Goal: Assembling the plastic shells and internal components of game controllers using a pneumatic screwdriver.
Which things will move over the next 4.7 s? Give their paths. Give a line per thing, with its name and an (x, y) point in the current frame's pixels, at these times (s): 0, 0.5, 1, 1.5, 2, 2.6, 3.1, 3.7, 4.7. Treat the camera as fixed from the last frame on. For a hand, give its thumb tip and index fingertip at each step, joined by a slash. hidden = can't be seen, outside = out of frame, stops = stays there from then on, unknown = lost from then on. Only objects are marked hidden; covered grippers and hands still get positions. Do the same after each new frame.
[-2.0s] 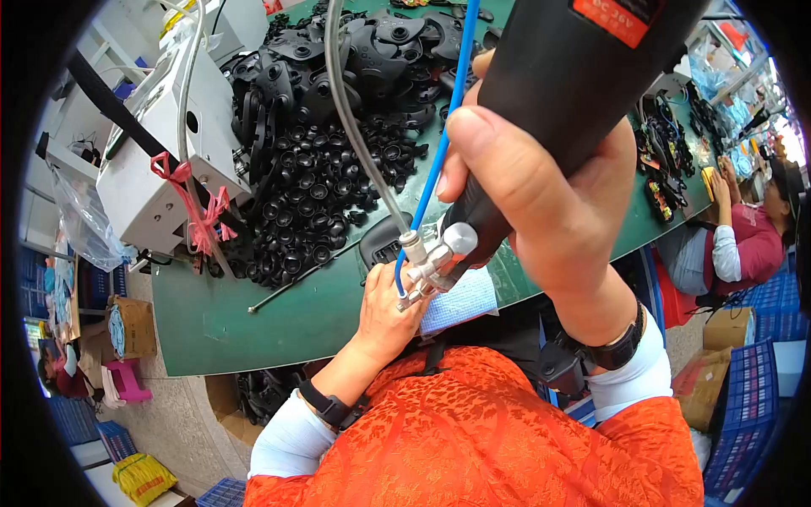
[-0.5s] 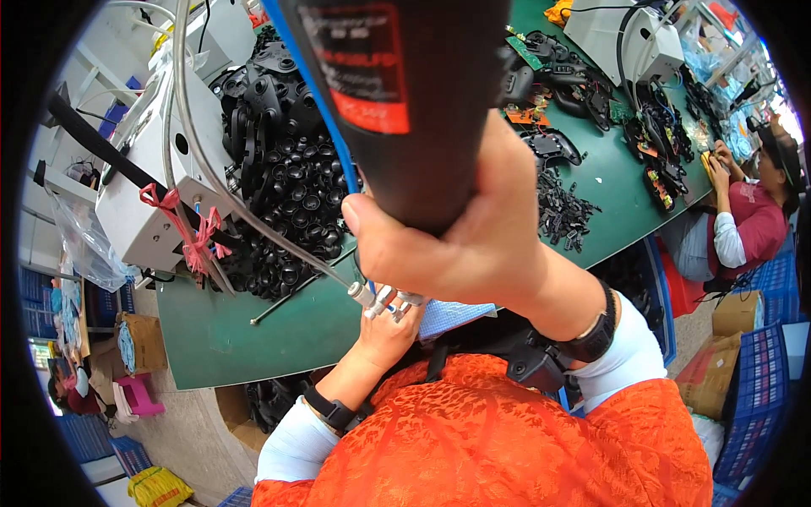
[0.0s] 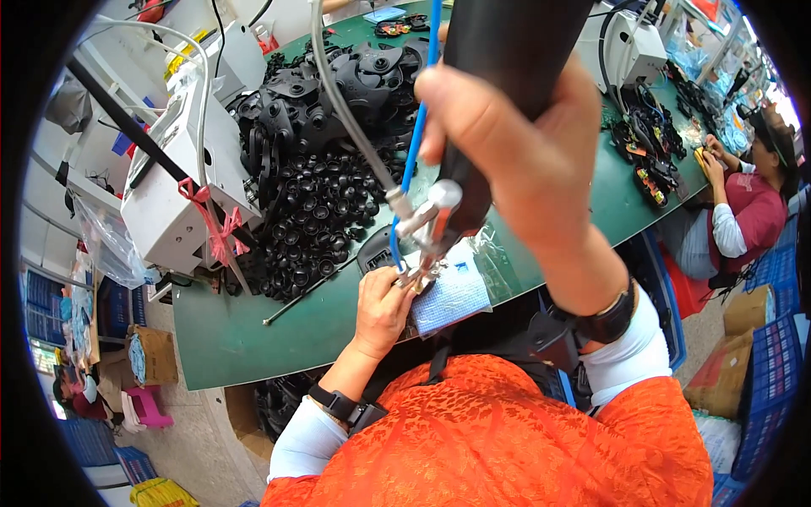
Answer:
black pneumatic screwdriver: (497, 76) (507, 71) (475, 30) stops
black game controller: (384, 260) (395, 266) (388, 260) (361, 254) (388, 277) (394, 294) (395, 290) (392, 291) (409, 280)
left hand: (412, 292)/(413, 278) (412, 309)/(402, 267) (401, 301)/(386, 257) (360, 290)/(349, 259) (360, 290)/(351, 257) (357, 291)/(362, 269) (376, 286)/(364, 258) (380, 296)/(364, 266) (412, 322)/(405, 272)
right hand: (421, 93)/(441, 56) (463, 72)/(488, 47) (534, 123)/(558, 80) (419, 276)/(418, 241) (419, 285)/(425, 261) (421, 301)/(422, 276) (422, 311)/(422, 277) (423, 308)/(420, 279) (456, 287)/(432, 271)

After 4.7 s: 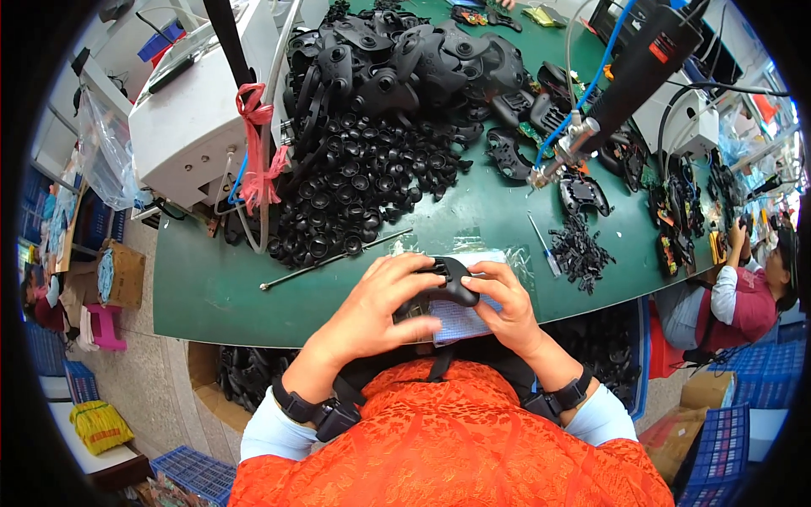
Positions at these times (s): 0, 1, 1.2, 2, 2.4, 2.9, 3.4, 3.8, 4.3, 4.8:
black pneumatic screwdriver: (632, 84) (628, 115) (604, 124) (601, 131) (601, 144) (587, 145) (602, 173) (605, 131) (667, 136) (651, 136)
black game controller: (440, 284) (414, 313) (427, 319) (429, 312) (431, 314) (431, 317) (435, 318) (433, 317) (428, 302) (434, 300)
left hand: (434, 330)/(443, 277) (432, 288)/(436, 278) (445, 291)/(454, 272) (436, 286)/(441, 269) (437, 284)/(442, 267) (435, 287)/(440, 268) (441, 283)/(440, 269) (437, 284)/(435, 265) (417, 322)/(416, 287) (407, 325)/(401, 297)
right hand: (480, 301)/(465, 280) (627, 91)/(604, 55) (604, 100)/(573, 56) (601, 93)/(590, 57) (614, 102)/(587, 48) (577, 122)/(562, 66) (531, 186)/(556, 128) (539, 132)/(554, 85) (657, 99)/(645, 65) (631, 99)/(636, 81)

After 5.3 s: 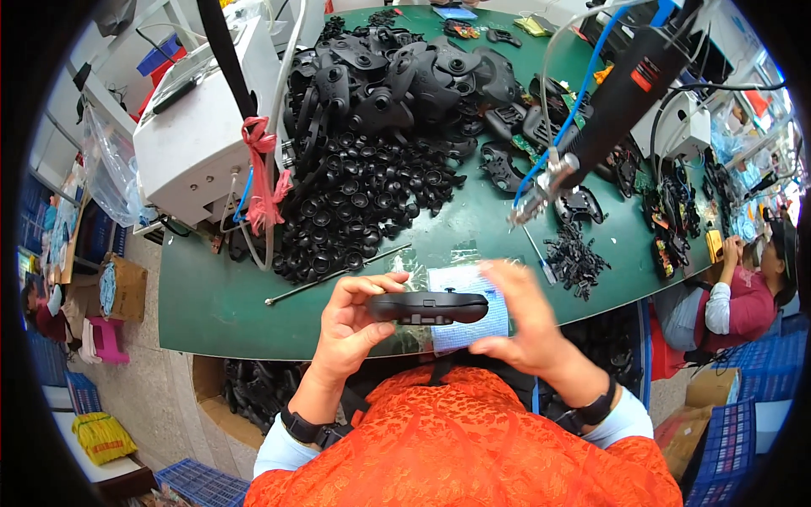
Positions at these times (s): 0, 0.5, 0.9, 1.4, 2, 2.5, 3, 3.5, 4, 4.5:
black pneumatic screwdriver: (606, 124) (606, 124) (606, 124) (606, 124) (606, 124) (606, 124) (586, 109) (538, 117) (538, 101) (534, 76)
black game controller: (427, 308) (427, 312) (434, 310) (434, 314) (449, 315) (439, 307) (441, 297) (431, 291) stops
left hand: (399, 333)/(380, 292) (403, 328)/(382, 288) (405, 330)/(400, 297) (405, 331)/(409, 295) (435, 342)/(445, 292) (428, 329)/(431, 289) (438, 276)/(425, 250) (547, 188)/(511, 70) (518, 181)/(468, 98) (528, 167)/(511, 145)
right hand: (466, 347)/(483, 269) (460, 329)/(461, 299) (461, 330)/(464, 294) (461, 336)/(463, 299) (457, 334)/(462, 300) (590, 198)/(598, 171) (550, 106)/(555, 73) (557, 166)/(539, 132) (477, 210)/(493, 165) (486, 226)/(500, 202)

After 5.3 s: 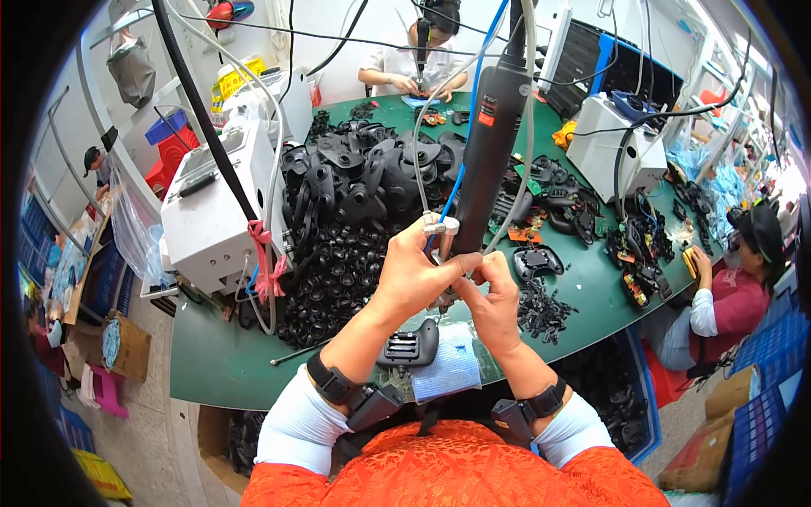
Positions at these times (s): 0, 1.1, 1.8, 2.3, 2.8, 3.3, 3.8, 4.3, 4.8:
black pneumatic screwdriver: (482, 177) (479, 209) (444, 222) (447, 213) (413, 214) (449, 207) (456, 210) (434, 206) (433, 217)
black game controller: (405, 345) (407, 342) (414, 341) (411, 345) (402, 347) (402, 350) (402, 354) (402, 349) (390, 340)
left hand: (473, 259)/(459, 239) (411, 331)/(404, 325) (424, 362)/(423, 330) (427, 382)/(423, 328) (415, 377)/(427, 341) (414, 382)/(425, 345) (417, 383)/(427, 346) (417, 382)/(425, 346) (438, 379)/(438, 349)
right hand: (450, 283)/(460, 263) (513, 144)/(497, 154) (469, 181)/(459, 155) (481, 166)/(464, 141) (438, 191)/(432, 161) (432, 215)/(437, 187) (421, 237)/(428, 203) (470, 156)/(450, 129) (470, 166)/(452, 140)

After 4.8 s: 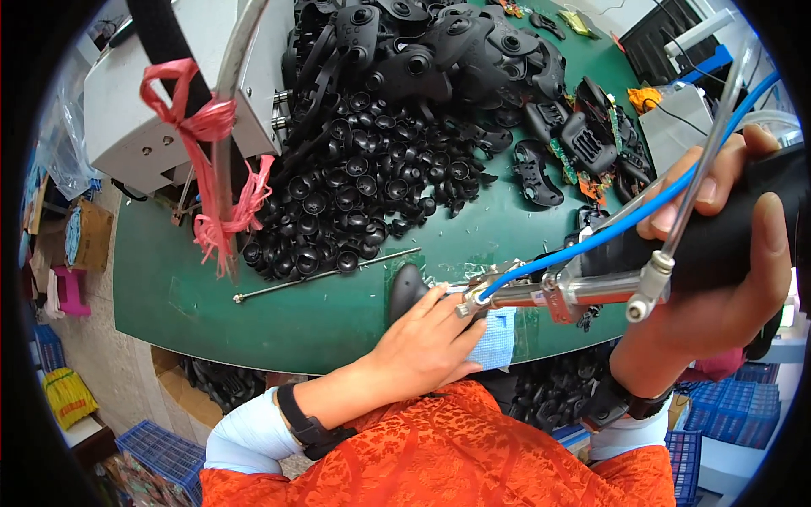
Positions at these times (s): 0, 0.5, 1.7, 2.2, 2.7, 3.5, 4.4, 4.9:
black pneumatic screwdriver: (697, 241) (738, 272) (737, 227) (737, 227) (737, 227) (737, 227) (711, 284) (710, 355)
black game controller: (421, 299) (437, 305) (433, 348) (441, 337) (446, 344) (451, 326) (457, 312) (461, 313)
left hand: (470, 360)/(483, 324) (417, 302)/(400, 261) (397, 361)/(404, 323) (375, 331)/(376, 289) (423, 368)/(435, 332) (432, 350)/(429, 301) (420, 349)/(449, 329) (426, 352)/(455, 330)

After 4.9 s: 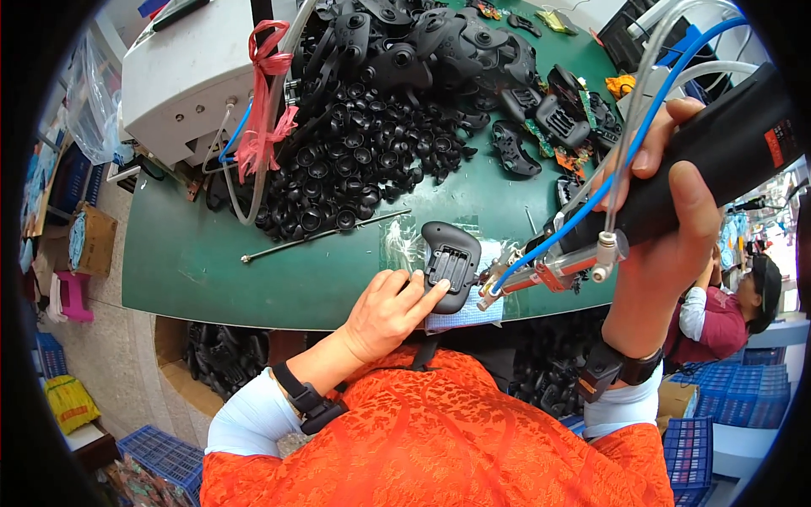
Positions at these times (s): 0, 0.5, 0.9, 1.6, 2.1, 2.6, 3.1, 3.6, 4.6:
black pneumatic screwdriver: (659, 203) (656, 208) (657, 235) (676, 191) (658, 186) (652, 185) (642, 165) (616, 135) (650, 138)
black game controller: (449, 266) (449, 266) (448, 264) (456, 265) (459, 261) (472, 257) (469, 239) (466, 242) (441, 275)
left hand: (419, 307)/(444, 281) (419, 309)/(443, 282) (438, 317)/(443, 281) (439, 312)/(448, 282) (429, 307)/(454, 276) (442, 291)/(462, 265) (456, 270)/(471, 250) (447, 268)/(473, 246) (417, 319)/(441, 288)
right hand: (692, 178)/(658, 87) (684, 186)/(661, 107) (703, 205)/(669, 125) (714, 170)/(681, 93) (688, 166)/(657, 87) (662, 151)/(645, 97) (638, 131)/(634, 96) (607, 94)/(608, 81) (659, 91)/(655, 64)

